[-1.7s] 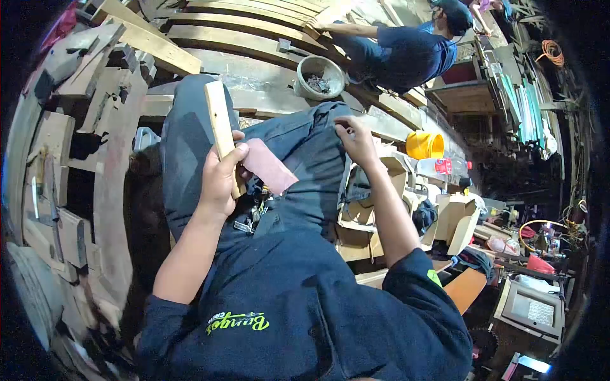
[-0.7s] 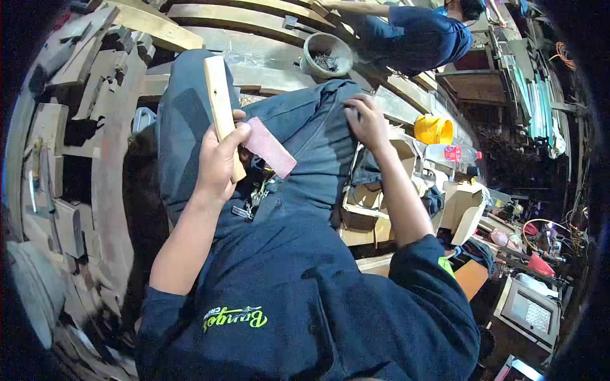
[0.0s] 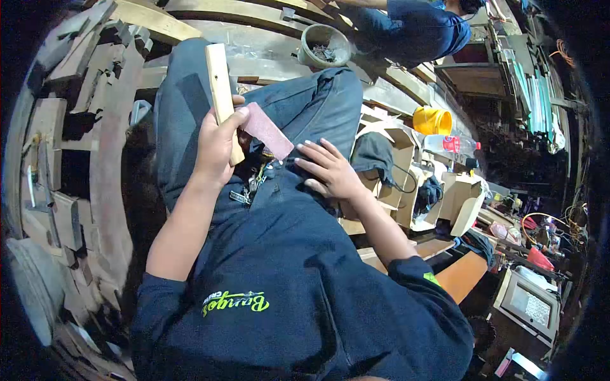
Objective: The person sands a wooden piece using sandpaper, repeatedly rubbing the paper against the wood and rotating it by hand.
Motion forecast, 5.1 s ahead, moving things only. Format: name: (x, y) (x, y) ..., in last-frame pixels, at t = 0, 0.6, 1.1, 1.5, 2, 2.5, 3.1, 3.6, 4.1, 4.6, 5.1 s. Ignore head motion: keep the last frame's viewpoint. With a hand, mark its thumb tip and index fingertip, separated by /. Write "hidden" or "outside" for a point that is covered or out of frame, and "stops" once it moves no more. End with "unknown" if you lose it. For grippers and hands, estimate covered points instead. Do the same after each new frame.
light wooden slat: (224, 104) (222, 105) (221, 106) (222, 106) (223, 106) (229, 102) (254, 98) (258, 97) (285, 118) (291, 119) (292, 119)
pink sandpaper sheet: (266, 131) (260, 131) (262, 132) (262, 131) (262, 131) (271, 137) (282, 160) (315, 119) (312, 119) (316, 124) (317, 121)
left hand: (246, 109)/(242, 99) (241, 110)/(240, 100) (244, 111)/(242, 101) (243, 110)/(242, 101) (244, 110)/(241, 102) (253, 115)/(250, 101) (274, 129)/(267, 109) (255, 116)/(264, 110) (283, 135)/(274, 126) (287, 138)/(278, 125) (291, 143)/(273, 137)
right hand: (313, 175)/(304, 154) (359, 154)/(357, 143) (363, 155)/(361, 145) (330, 168)/(328, 152) (314, 182)/(308, 164) (332, 138)/(322, 135) (294, 153)/(272, 144) (313, 111)/(306, 100) (330, 107)/(307, 85) (343, 111)/(310, 88) (344, 108)/(317, 84)

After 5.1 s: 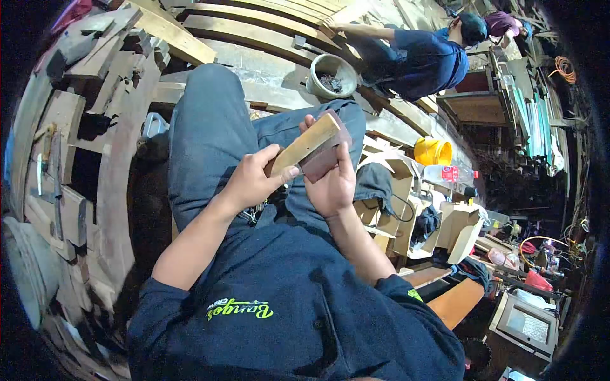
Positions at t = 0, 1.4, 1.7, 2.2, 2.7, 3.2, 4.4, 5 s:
light wooden slat: (300, 148) (300, 148) (284, 129) (304, 140) (304, 144) (303, 148) (303, 156) (305, 157)
pink sandpaper sheet: (323, 150) (337, 139) (321, 143) (323, 142) (330, 137) (326, 137) (326, 144) (333, 144)
left hand: (298, 170)/(282, 163) (290, 164)/(286, 157) (278, 148)/(280, 142) (291, 162)/(283, 159) (292, 163)/(281, 170) (291, 165)/(275, 172) (295, 168)/(279, 177) (295, 168)/(282, 174)
right hand: (348, 140)/(324, 117) (359, 135)/(335, 112) (348, 138)/(323, 119) (348, 135)/(327, 113) (354, 132)/(330, 109) (353, 134)/(327, 111) (349, 142)/(326, 121) (359, 143)/(340, 122)

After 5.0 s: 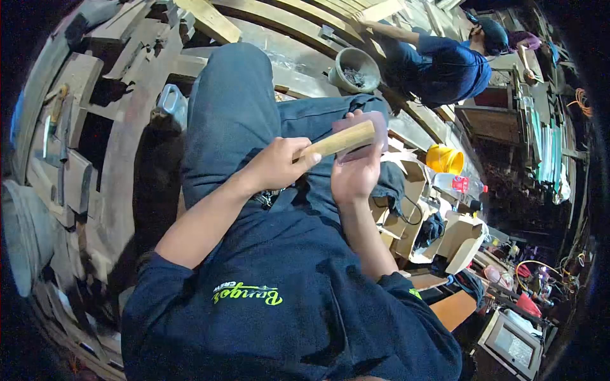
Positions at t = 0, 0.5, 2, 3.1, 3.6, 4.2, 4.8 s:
light wooden slat: (330, 146) (329, 124) (336, 142) (336, 133) (329, 130) (309, 104) (331, 133)
pink sandpaper sheet: (359, 136) (367, 135) (355, 137) (349, 138) (376, 133) (383, 138) (358, 139)
left hand: (319, 155)/(304, 159) (313, 140)/(313, 145) (320, 156)/(311, 155) (318, 150)/(310, 153) (313, 141)/(302, 153) (297, 117)/(300, 133) (319, 148)/(307, 142)
right hand: (386, 140)/(368, 115) (392, 136)/(373, 113) (382, 141)/(361, 113) (380, 139)/(358, 113) (401, 137)/(387, 113) (406, 142)/(394, 118) (375, 135)/(361, 116)

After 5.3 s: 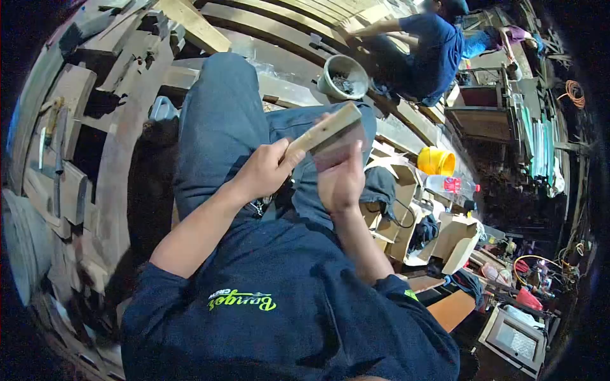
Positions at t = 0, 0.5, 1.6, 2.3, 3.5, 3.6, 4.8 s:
pink sandpaper sheet: (338, 144) (332, 153) (371, 131) (354, 143) (342, 146) stops
left hand: (304, 152)/(291, 157) (303, 151)/(290, 156) (310, 163)/(301, 150) (303, 155)/(296, 147) (302, 151)/(296, 143) (303, 151)/(297, 143) (302, 157)/(297, 149)
right hand: (362, 138)/(340, 117) (354, 143)/(335, 120) (396, 135)/(375, 110) (379, 143)/(362, 126) (367, 147)/(351, 128) (365, 145)/(349, 127) (369, 150)/(351, 130)

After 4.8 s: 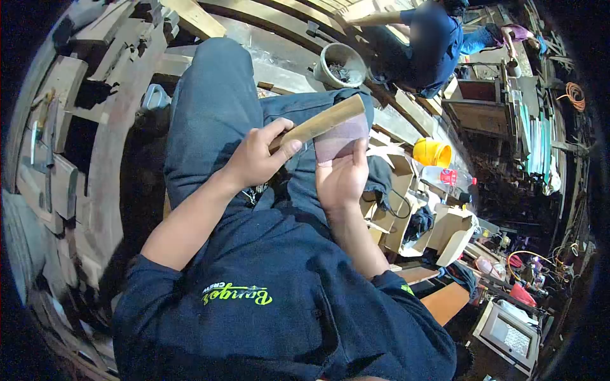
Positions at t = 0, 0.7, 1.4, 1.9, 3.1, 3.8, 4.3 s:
light wooden slat: (316, 126) (305, 108) (312, 118) (315, 124) (311, 116) (280, 99) (282, 101)
left hand: (298, 144)/(292, 136) (291, 128)/(288, 125) (297, 136)/(291, 126) (297, 141)/(291, 129) (295, 135)/(287, 124) (267, 107)/(280, 118) (269, 107)/(284, 121)

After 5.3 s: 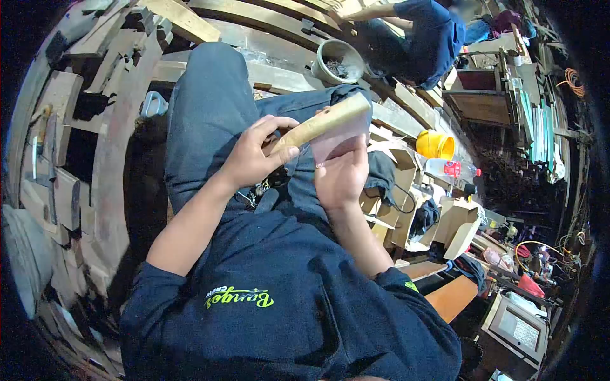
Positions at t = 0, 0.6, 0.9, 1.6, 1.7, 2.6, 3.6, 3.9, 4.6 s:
pink sandpaper sheet: (339, 135) (344, 134) (349, 132) (351, 132) (354, 132) (358, 131) (351, 133) (347, 131) (342, 133)
left hand: (297, 150)/(297, 127) (296, 153)/(299, 125) (295, 147)/(300, 129) (296, 150)/(299, 135) (296, 150)/(300, 132) (294, 151)/(299, 135) (297, 154)/(308, 126) (296, 146)/(303, 120) (294, 145)/(304, 116)
right hand: (364, 133)/(342, 112) (365, 134)/(346, 111) (370, 134)/(353, 109) (371, 132)/(353, 108) (376, 132)/(356, 109) (382, 134)/(361, 110) (377, 137)/(355, 111) (369, 134)/(353, 112) (365, 138)/(348, 115)

